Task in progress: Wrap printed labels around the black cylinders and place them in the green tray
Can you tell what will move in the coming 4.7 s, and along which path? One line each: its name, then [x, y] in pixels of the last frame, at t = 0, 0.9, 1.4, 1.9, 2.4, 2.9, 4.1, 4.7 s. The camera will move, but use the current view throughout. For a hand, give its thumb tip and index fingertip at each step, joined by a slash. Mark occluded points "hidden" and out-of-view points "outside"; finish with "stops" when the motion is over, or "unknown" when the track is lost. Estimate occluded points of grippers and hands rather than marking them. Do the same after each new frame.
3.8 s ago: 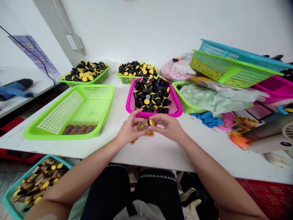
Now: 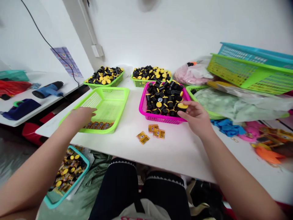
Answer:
black cylinder with yellow cap: [182, 108] [172, 116] [171, 117] [169, 114] [164, 119] [155, 125] [153, 128] [153, 127]
orange printed label: [143, 137] [142, 145] [143, 135] [158, 124] [155, 123] [152, 126] [152, 130] [132, 119]
right hand: [179, 113]/[184, 105] [171, 121]/[176, 113] [170, 122]/[174, 110] [172, 115]/[167, 112] [167, 118]/[161, 119] [160, 126]/[154, 118] [154, 135]/[152, 124] [155, 134]/[150, 127]

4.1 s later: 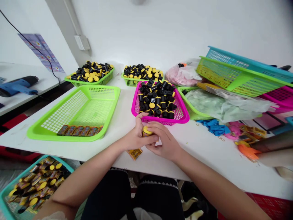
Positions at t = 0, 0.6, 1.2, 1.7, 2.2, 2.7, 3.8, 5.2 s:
black cylinder with yellow cap: [147, 131] [147, 131] [102, 111] [101, 118] [103, 123] stops
black cylinder with yellow cap: hidden hidden hidden hidden [165, 110] [169, 119] [159, 128] [149, 134]
orange printed label: [146, 134] [124, 123] [100, 111] [101, 118] [103, 124] stops
orange printed label: [135, 153] [135, 153] [135, 153] [135, 153] [135, 150] [140, 152] [150, 133] [149, 137]
left hand: [157, 138]/[151, 115] [153, 136]/[147, 114] [111, 116]/[109, 112] [107, 124]/[107, 122] [131, 164]/[135, 150] [133, 153]/[142, 149] [153, 136]/[136, 113] [162, 143]/[154, 119]
right hand: [148, 139]/[146, 128] [149, 138]/[144, 132] [158, 113]/[156, 108] [156, 117]/[155, 117] [161, 110]/[168, 106] [168, 121]/[171, 110] [156, 133]/[155, 122] [150, 147]/[151, 135]

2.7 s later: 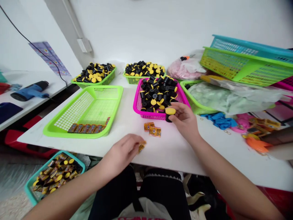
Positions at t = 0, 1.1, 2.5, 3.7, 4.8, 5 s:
black cylinder with yellow cap: [170, 114] [160, 123] [151, 129] [96, 107] [103, 121] [103, 121]
orange printed label: [142, 145] [151, 128] [150, 131] [95, 108] hidden hidden
orange printed label: hidden hidden hidden [139, 145] [134, 154] [136, 139]
left hand: [136, 147]/[143, 143] [154, 131]/[137, 110] [162, 137]/[155, 115] [105, 113]/[103, 111] [128, 168]/[138, 159] [129, 150]/[138, 145]
right hand: [168, 115]/[171, 105] [157, 128]/[156, 118] [151, 141]/[151, 130] [148, 109]/[146, 107] [162, 112]/[164, 105] [160, 116]/[160, 109]

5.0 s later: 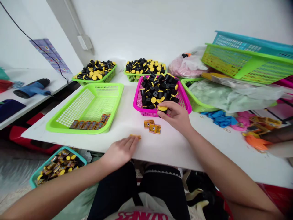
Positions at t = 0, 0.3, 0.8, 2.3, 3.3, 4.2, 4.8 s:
black cylinder with yellow cap: [163, 110] [161, 109] [156, 115] [146, 124] [145, 126] [146, 131] [145, 133]
orange printed label: [136, 136] [137, 130] [146, 126] [143, 127] hidden hidden hidden
left hand: [128, 146]/[138, 141] [134, 134]/[138, 134] [145, 126]/[145, 124] [148, 132]/[141, 114] [153, 132]/[150, 113] [155, 141]/[151, 112] [156, 141]/[151, 115]
right hand: [159, 113]/[160, 106] [157, 115]/[159, 106] [157, 116]/[155, 105] [147, 128]/[142, 119] [145, 137]/[143, 124] [150, 142]/[145, 137] [149, 146]/[146, 133]

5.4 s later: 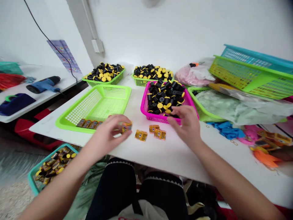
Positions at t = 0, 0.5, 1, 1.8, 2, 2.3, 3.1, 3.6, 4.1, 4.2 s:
black cylinder with yellow cap: [126, 127] [101, 115] [104, 118] stops
black cylinder with yellow cap: hidden hidden [176, 109] [180, 109] [180, 109] [179, 109] [178, 109] [174, 116] [169, 119] [168, 118]
orange printed label: [141, 136] [141, 136] [141, 136] [141, 137] [143, 157] [146, 133] [153, 127] [161, 121] [159, 120] [158, 119]
left hand: [130, 131]/[129, 123] [107, 117]/[101, 112] [109, 111]/[105, 113] [136, 149]/[144, 144] [138, 172]/[146, 164] [140, 143]/[149, 141] [161, 128]/[159, 128] [162, 120]/[159, 128] [163, 121]/[166, 116] [165, 124]/[166, 113]
right hand: [168, 118]/[170, 108] [162, 115]/[155, 112] [174, 109]/[172, 103] [181, 110]/[180, 103] [181, 111]/[179, 103] [180, 111]/[178, 104] [178, 112]/[178, 105] [180, 116]/[180, 111] [167, 122]/[169, 115] [167, 123]/[169, 115]

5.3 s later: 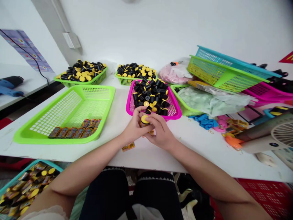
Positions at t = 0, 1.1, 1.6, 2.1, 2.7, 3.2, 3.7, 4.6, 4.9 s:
black cylinder with yellow cap: [146, 120] [143, 126] [142, 131] [126, 135] [76, 123] [78, 124] stops
black cylinder with yellow cap: hidden hidden hidden hidden hidden [157, 111] [160, 110] [165, 108] [159, 114]
orange printed label: [143, 124] hidden hidden [126, 135] hidden hidden hidden hidden hidden
orange printed label: hidden hidden hidden hidden [131, 138] [133, 141] [130, 143] [143, 115] [144, 120]
left hand: [153, 127]/[146, 109] [151, 130]/[148, 111] [151, 140]/[155, 117] [132, 135]/[131, 129] [87, 122]/[84, 120] [126, 144]/[133, 136] [123, 151]/[135, 148] [149, 114]/[143, 114] [146, 115]/[143, 122]
right hand: [145, 130]/[144, 118] [143, 131]/[143, 128] [143, 142]/[141, 131] [134, 143]/[131, 129] [144, 112]/[147, 109] [156, 115]/[155, 107] [157, 114]/[156, 107] [162, 112]/[166, 100] [160, 115]/[161, 110]

